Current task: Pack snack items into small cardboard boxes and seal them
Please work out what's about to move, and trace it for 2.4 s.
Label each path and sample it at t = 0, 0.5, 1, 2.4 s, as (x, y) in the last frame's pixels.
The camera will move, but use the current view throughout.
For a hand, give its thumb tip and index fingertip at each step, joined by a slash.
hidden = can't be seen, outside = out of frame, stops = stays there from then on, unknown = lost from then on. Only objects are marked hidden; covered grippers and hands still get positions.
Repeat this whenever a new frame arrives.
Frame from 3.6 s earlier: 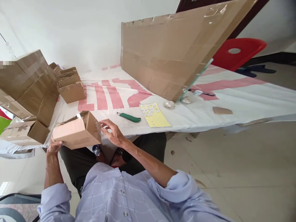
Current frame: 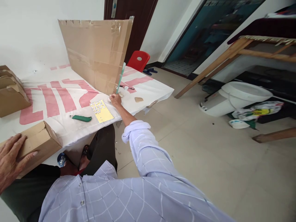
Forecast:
small brown cardboard box: (35, 147) (33, 148) hidden (31, 158)
right hand: (110, 97)/(109, 97) (111, 101)/(110, 98) (110, 100)/(109, 102) (45, 141)/(43, 135)

